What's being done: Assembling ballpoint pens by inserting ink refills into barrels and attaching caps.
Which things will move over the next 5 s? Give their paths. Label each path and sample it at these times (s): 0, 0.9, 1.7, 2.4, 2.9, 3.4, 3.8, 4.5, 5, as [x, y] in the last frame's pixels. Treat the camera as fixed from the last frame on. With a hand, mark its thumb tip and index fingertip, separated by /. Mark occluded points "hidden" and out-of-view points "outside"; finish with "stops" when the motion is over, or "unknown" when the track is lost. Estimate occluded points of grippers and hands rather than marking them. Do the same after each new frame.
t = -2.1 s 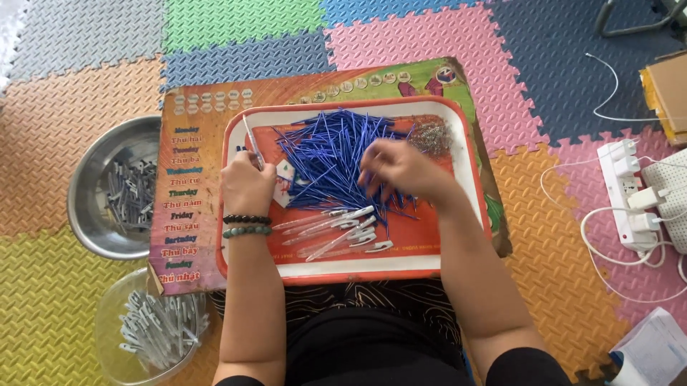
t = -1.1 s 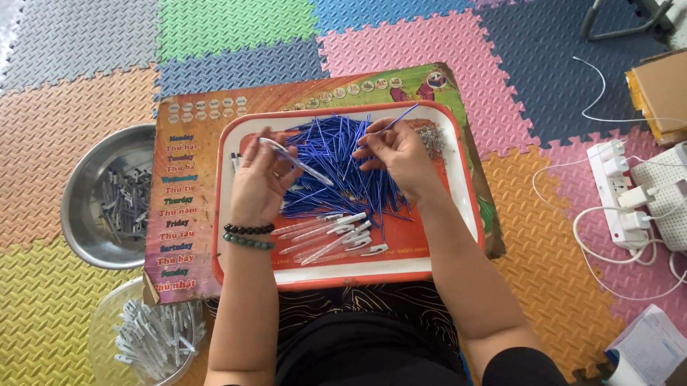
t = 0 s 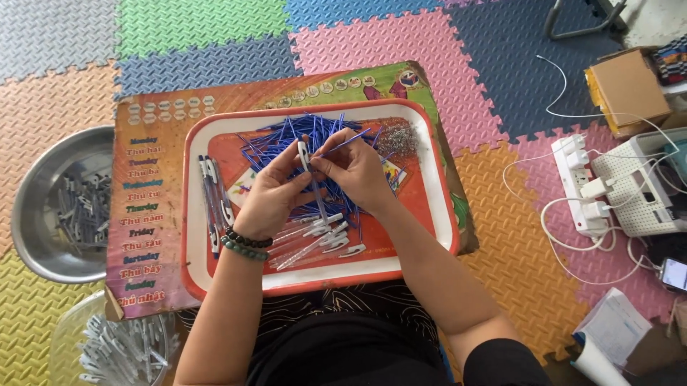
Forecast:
clear pen barrel with white clip: [312, 180] [313, 186] [320, 196] [322, 202] [322, 204] [320, 204] [319, 202] [318, 202] [314, 206]
blue ink refill: [342, 144] [328, 160] hidden hidden hidden hidden hidden hidden hidden
left hand: [307, 178]/[300, 140] [306, 177]/[293, 145] [317, 188]/[316, 161] [321, 195]/[324, 168] [321, 196]/[325, 170] [319, 195]/[323, 170] [319, 195]/[322, 170] stops
right hand: [314, 162]/[325, 154] [314, 172]/[312, 167] [324, 140]/[325, 154] [337, 140]/[332, 122] [336, 146]/[333, 121] [335, 139]/[333, 118] [332, 148]/[331, 129] [335, 144]/[335, 131] [352, 125]/[353, 111]

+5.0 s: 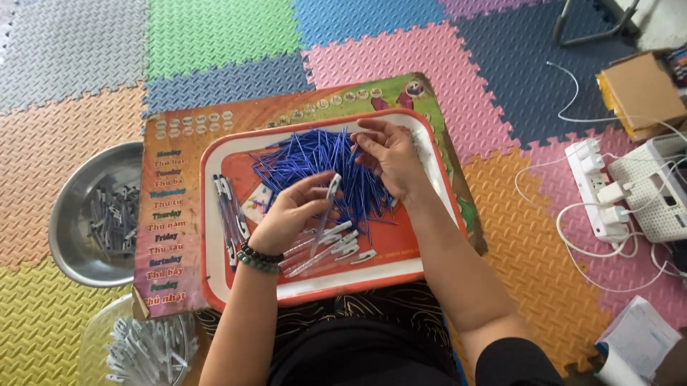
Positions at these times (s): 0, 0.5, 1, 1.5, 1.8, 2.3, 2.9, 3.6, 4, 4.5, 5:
clear pen barrel with white clip: [324, 214] [318, 205] [290, 195] [289, 198] [306, 212] [319, 244] stops
clear pen barrel with white clip: hidden hidden hidden hidden hidden hidden [216, 204] [236, 164] [298, 174] [338, 195] [333, 188]
blue ink refill: hidden hidden [331, 165] [335, 163] [382, 128] [422, 119] [408, 117] [382, 128] [348, 149] [356, 145] [339, 142]
left hand: [326, 203]/[329, 174] [313, 190]/[318, 167] [295, 178]/[308, 166] [294, 181]/[309, 167] [307, 192]/[310, 165] [331, 245]/[332, 230] [225, 202]/[220, 197] [247, 167]/[235, 161] [300, 178]/[289, 175] [336, 196]/[346, 199] [332, 191]/[314, 152]
right hand: [360, 135]/[361, 122] [333, 156]/[319, 164] [347, 149]/[341, 146] [347, 150]/[336, 152] [381, 124]/[376, 127] [413, 112]/[417, 124] [398, 116]/[399, 130] [376, 122]/[374, 133] [343, 150]/[337, 164] [353, 149]/[345, 158] [330, 164]/[327, 176]

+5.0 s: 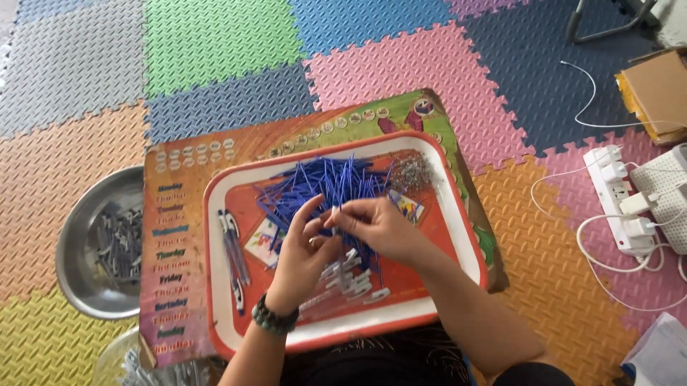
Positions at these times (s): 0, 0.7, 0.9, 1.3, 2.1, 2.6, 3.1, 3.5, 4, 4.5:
clear pen barrel with white clip: [338, 240] [331, 246] [325, 246] [325, 245] [332, 232] [334, 232] [336, 232] [334, 237] [331, 253] [345, 270]
blue ink refill: [342, 194] [344, 189] [341, 190] [343, 189] [376, 198] [373, 207] [372, 212] [371, 206] hidden hidden
left hand: [337, 241]/[317, 198] [327, 233]/[331, 217] [324, 231]/[328, 218] [319, 238]/[320, 213] [321, 226]/[314, 196] [330, 231]/[315, 192] [332, 235]/[315, 196] [334, 236]/[316, 201] [333, 253]/[320, 214] [347, 272]/[346, 246]
right hand: [334, 220]/[331, 230] [334, 202]/[328, 204] [325, 215]/[323, 206] [322, 211]/[322, 205] [347, 207]/[356, 201] [339, 220]/[347, 214] [336, 227]/[347, 221] [341, 221]/[351, 199] [348, 221]/[345, 205] [342, 218]/[351, 228]

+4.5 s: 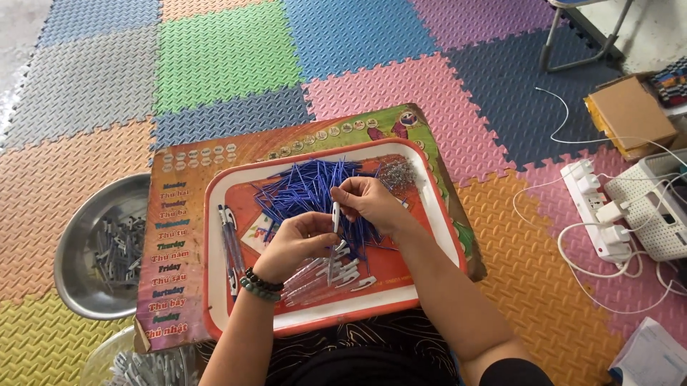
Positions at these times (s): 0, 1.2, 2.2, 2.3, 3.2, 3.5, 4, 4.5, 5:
clear pen barrel with white clip: [333, 238] [331, 237] [312, 241] [312, 241] [285, 233] [282, 229] [280, 229] [306, 240] [300, 262]
blue ink refill: hidden hidden hidden hidden [332, 194] [333, 191] [339, 183] [404, 147] [418, 142]
left hand: [335, 239]/[334, 219] [331, 233]/[338, 215] [323, 231]/[316, 197] [322, 228]/[316, 197] [297, 210]/[308, 202] [292, 208]/[305, 201] [289, 207]/[301, 199] [316, 231]/[314, 214] [300, 226]/[296, 213]
right hand: [330, 188]/[338, 199] [334, 184]/[337, 191] [336, 180]/[338, 171] [328, 185]/[334, 168] [345, 178]/[330, 181] [349, 173]/[334, 180] [350, 172]/[337, 176] [411, 138]/[399, 144] [415, 137]/[407, 148]

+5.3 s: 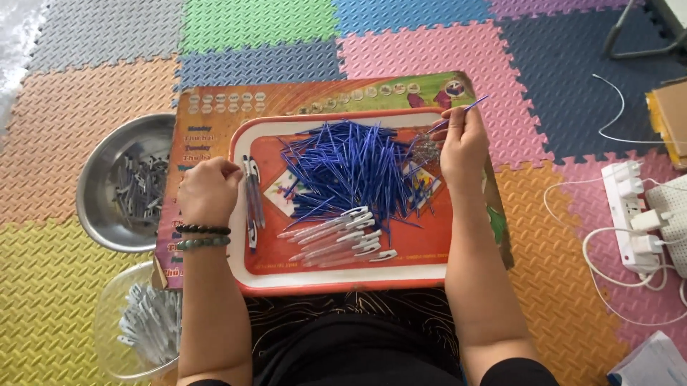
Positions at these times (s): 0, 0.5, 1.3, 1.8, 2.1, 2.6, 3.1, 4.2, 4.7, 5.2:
clear pen barrel with white clip: [250, 190] [287, 185] [344, 178] [350, 178] [350, 176] [349, 176] [349, 176] [351, 188] [359, 201] [358, 204]
blue ink refill: [456, 114] [440, 116] [400, 130] [389, 139] [386, 141] [381, 152] [382, 155] hidden hidden hidden
left hand: [240, 175]/[236, 173] [257, 180]/[246, 175] [340, 160]/[337, 143] [346, 173]/[339, 142] [346, 175]/[338, 141] [346, 173]/[335, 140] [345, 173]/[335, 140] [351, 181]/[346, 155] [364, 198]/[360, 170] [361, 200]/[362, 173]
right hand: [460, 108]/[445, 119] [441, 112]/[426, 124] [389, 137]/[395, 131] [365, 151]/[371, 143] [361, 155]/[368, 147] [353, 161]/[361, 156] [353, 163]/[360, 159] [371, 155]/[369, 150] [365, 147]/[371, 161] [382, 137]/[367, 140]

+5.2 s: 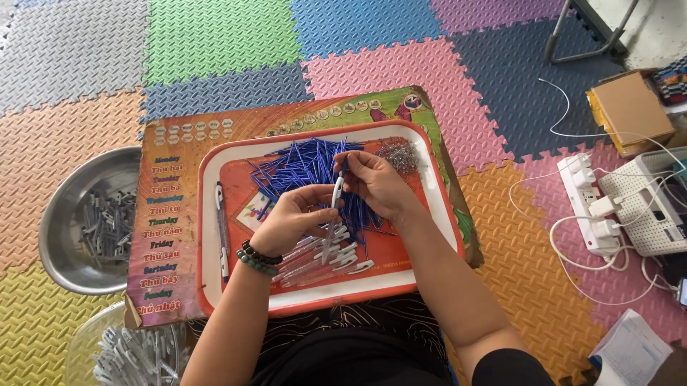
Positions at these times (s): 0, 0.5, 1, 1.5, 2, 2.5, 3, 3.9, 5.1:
right hand: [350, 153]/[336, 156] [337, 170]/[342, 176] [340, 168]/[335, 172] [338, 169]/[338, 174] [335, 167]/[341, 172] [341, 166]/[335, 165] [340, 169]/[337, 168] [341, 170]/[340, 156] [344, 168]/[340, 149]

